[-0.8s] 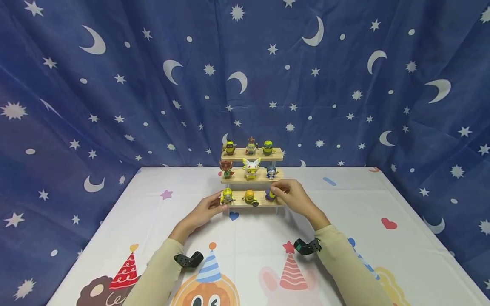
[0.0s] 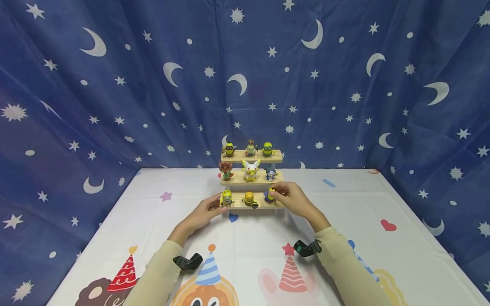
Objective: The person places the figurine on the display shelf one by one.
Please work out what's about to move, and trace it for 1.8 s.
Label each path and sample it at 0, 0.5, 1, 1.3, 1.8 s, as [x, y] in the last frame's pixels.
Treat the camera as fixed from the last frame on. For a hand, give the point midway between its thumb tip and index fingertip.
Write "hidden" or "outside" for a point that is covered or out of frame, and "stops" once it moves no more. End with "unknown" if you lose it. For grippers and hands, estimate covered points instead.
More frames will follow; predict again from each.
right hand: [268, 191] [270, 190] [273, 188] [275, 187] [282, 183]

